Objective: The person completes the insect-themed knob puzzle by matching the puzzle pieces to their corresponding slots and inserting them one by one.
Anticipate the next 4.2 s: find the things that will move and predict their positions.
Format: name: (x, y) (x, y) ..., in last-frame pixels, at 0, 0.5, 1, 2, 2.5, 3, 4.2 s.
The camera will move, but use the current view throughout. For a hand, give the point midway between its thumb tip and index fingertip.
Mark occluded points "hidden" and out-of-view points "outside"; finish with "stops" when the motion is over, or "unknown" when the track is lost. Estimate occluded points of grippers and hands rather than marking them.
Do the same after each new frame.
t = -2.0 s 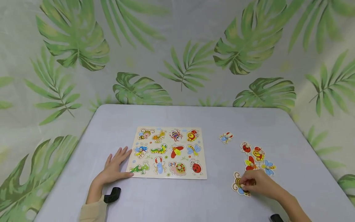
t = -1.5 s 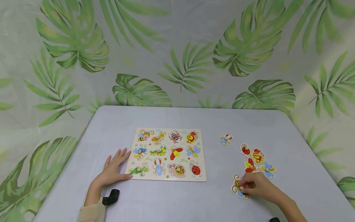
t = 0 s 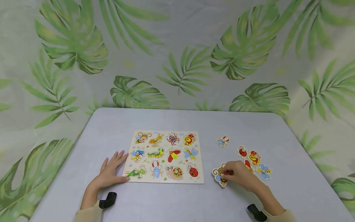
bee puzzle piece: (221, 176) (211, 171) (201, 165) (184, 155) (176, 151) (169, 148) (153, 142)
right hand: (222, 175) (212, 169) (202, 163) (186, 154) (179, 151) (172, 146) (156, 142)

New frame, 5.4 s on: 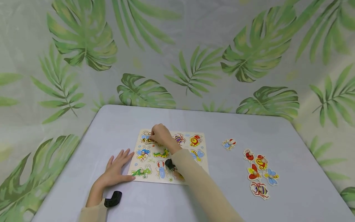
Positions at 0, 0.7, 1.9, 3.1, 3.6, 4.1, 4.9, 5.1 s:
right hand: (154, 139) (150, 137) (154, 136) (196, 130) (213, 133) (225, 137) (232, 142) (232, 142)

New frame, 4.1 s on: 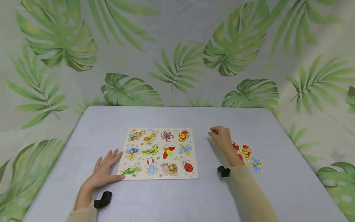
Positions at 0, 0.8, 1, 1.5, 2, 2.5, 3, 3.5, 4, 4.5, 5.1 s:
blue stag beetle puzzle piece: (216, 137) (216, 137) (216, 138) (215, 138) (215, 138) (213, 139) (209, 142) (203, 144) (195, 147) (185, 151) (176, 155)
right hand: (211, 130) (219, 135) (218, 135) (217, 135) (216, 136) (216, 137) (212, 139) (206, 141) (197, 145) (186, 149) (177, 154)

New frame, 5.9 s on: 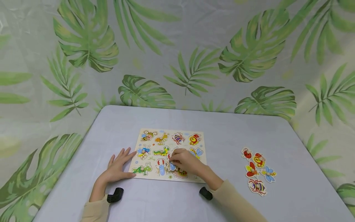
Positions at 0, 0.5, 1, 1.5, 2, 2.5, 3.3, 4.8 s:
blue stag beetle puzzle piece: (172, 163) (166, 166) (162, 169) stops
right hand: (173, 162) (168, 165) (164, 167) (163, 167) (164, 168) (171, 165) (184, 161) (218, 153)

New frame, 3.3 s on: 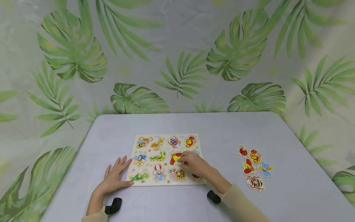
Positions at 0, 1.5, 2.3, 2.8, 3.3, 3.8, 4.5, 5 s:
red ladybug puzzle piece: (243, 150) (243, 150) (243, 150) (243, 150) (243, 150) (243, 150) (239, 150) (234, 151)
right hand: (181, 164) (214, 153) (234, 149) (243, 148) (244, 149) (244, 149) (241, 149) (237, 149)

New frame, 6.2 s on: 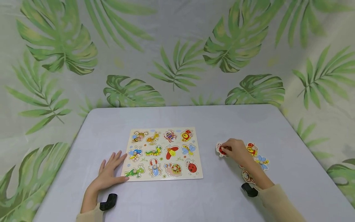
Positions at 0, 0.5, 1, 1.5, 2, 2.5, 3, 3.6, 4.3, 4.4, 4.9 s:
red ladybug puzzle piece: (222, 150) (216, 153) (210, 156) (206, 160) (200, 162) (195, 164) (193, 166) stops
right hand: (223, 148) (218, 151) (211, 155) (207, 157) (200, 161) (196, 162) (193, 164) (192, 164) (192, 165) (192, 165) (203, 158)

